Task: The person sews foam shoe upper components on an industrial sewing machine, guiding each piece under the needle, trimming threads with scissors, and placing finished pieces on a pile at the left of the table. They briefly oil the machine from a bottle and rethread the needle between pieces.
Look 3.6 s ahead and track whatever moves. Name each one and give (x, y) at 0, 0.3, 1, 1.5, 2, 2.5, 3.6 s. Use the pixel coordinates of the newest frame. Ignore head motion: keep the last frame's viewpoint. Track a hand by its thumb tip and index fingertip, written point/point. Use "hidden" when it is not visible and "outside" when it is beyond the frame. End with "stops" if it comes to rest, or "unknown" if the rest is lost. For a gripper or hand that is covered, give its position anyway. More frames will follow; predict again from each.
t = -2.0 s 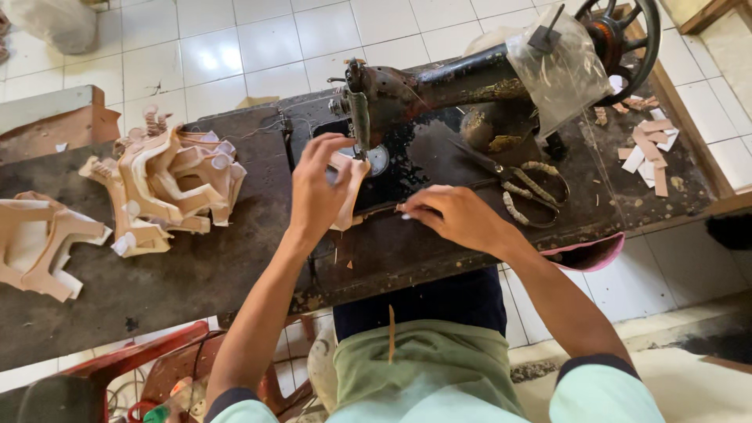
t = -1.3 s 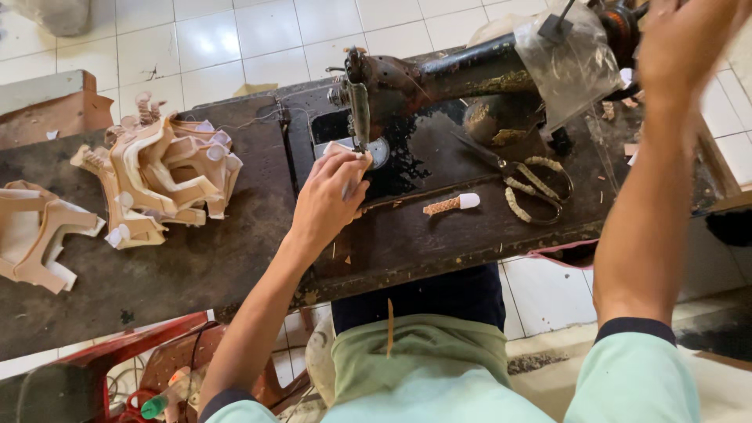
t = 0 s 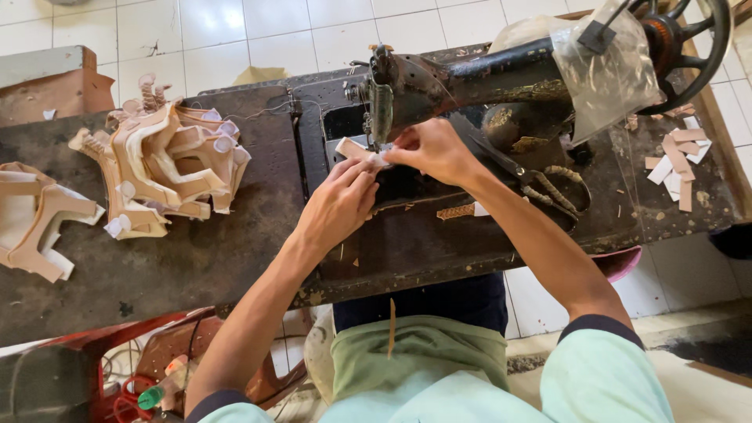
beige foam shoe upper piece: (357, 154) (359, 155) (356, 149) (352, 143) (354, 141) (373, 196) (402, 161)
black spoked sewing machine handwheel: (679, 45) (679, 45) (684, 52) (688, 60) stops
left hand: (374, 188)/(372, 174) (373, 189)/(371, 174) (370, 183)/(380, 155) (355, 173)/(369, 156) (352, 169)/(361, 155) (385, 187)/(369, 160) (369, 170)/(357, 146)

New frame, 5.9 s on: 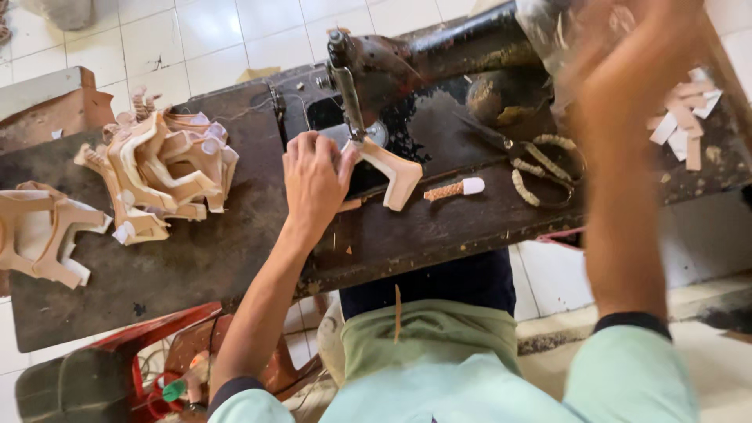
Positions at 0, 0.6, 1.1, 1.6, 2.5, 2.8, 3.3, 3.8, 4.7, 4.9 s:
beige foam shoe upper piece: (380, 160) (380, 167) (338, 197) (358, 183) (320, 146) (319, 143) (322, 150) stops
braided tan strap with white tip: (452, 189) (452, 189) (452, 189) (440, 192) (377, 142) (375, 148) (412, 188) (427, 236) (427, 228) (423, 234)
scissors with wrapped handles: (522, 155) (522, 155) (522, 155) (522, 155) (522, 155) (522, 155) (515, 156) (460, 246) (485, 244) (462, 250)
left hand: (354, 154)/(338, 153) (345, 158)/(333, 169) (299, 190)/(293, 205) (349, 185)/(343, 174) (363, 178)/(354, 165) (362, 174)/(348, 165) (386, 195)/(387, 184) (388, 224)/(392, 211) stops

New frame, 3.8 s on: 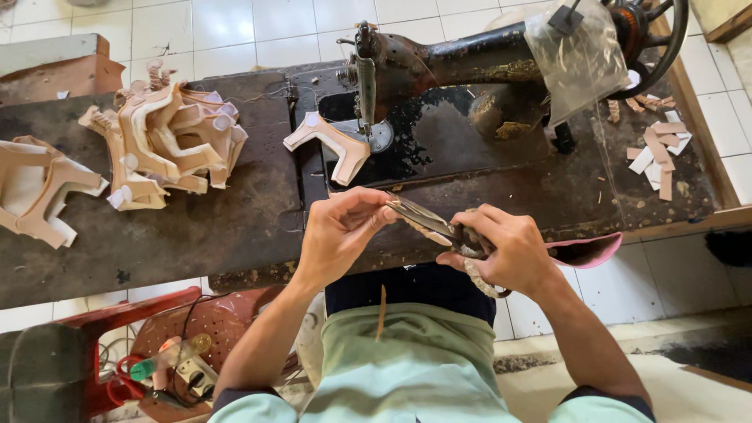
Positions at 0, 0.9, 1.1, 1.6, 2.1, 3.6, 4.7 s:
beige foam shoe upper piece: (333, 139) (333, 139) (333, 139) (333, 139) (331, 134) (332, 125) (332, 116)
braided tan strap with white tip: (423, 229) (422, 224) (419, 229) (413, 208) (416, 169) (390, 135) (392, 131)
scissors with wrapped handles: (456, 236) (479, 238) (459, 237) (500, 183) (508, 155) stops
left hand: (388, 212)/(393, 202) (389, 210)/(393, 204) (386, 214)/(390, 207) (381, 205)/(384, 197) (371, 177)/(369, 169) (356, 172)/(365, 139) (352, 168)/(360, 142)
right hand: (443, 261)/(457, 223) (455, 256)/(470, 215) (443, 269)/(460, 225) (483, 200)/(502, 176) (430, 177)/(426, 165) (438, 123)/(442, 109) (509, 101)/(510, 102)

